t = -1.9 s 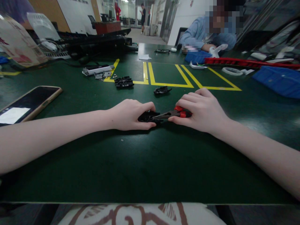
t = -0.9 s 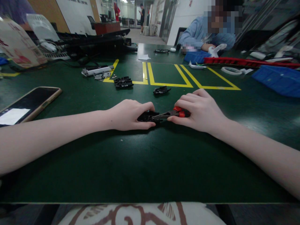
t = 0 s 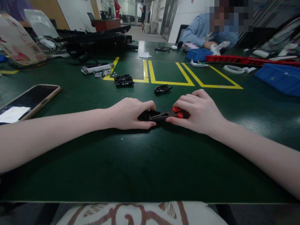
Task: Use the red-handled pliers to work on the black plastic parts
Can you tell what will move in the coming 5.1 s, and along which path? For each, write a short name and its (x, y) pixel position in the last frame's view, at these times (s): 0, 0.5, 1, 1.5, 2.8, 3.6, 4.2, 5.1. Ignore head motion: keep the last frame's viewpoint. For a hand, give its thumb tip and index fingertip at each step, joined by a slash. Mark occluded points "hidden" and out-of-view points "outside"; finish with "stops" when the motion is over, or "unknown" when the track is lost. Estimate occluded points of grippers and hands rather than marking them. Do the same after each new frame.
right hand: (166, 118)/(174, 113) (167, 118)/(175, 113) (168, 116)/(177, 111) (167, 117)/(176, 113) (172, 117)/(175, 114) stops

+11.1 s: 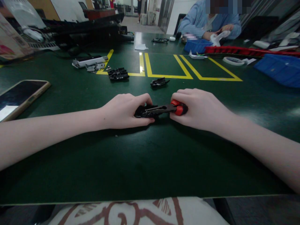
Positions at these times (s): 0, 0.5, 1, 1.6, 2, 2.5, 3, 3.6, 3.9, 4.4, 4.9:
right hand: (170, 113)/(177, 110) (170, 113)/(178, 111) (163, 116)/(176, 112) (166, 106)/(173, 109) (168, 103)/(170, 106) (170, 99)/(172, 105) (169, 100)/(171, 106) (175, 95)/(175, 102) (176, 95)/(175, 104) (171, 99)/(171, 106) (168, 103)/(171, 107)

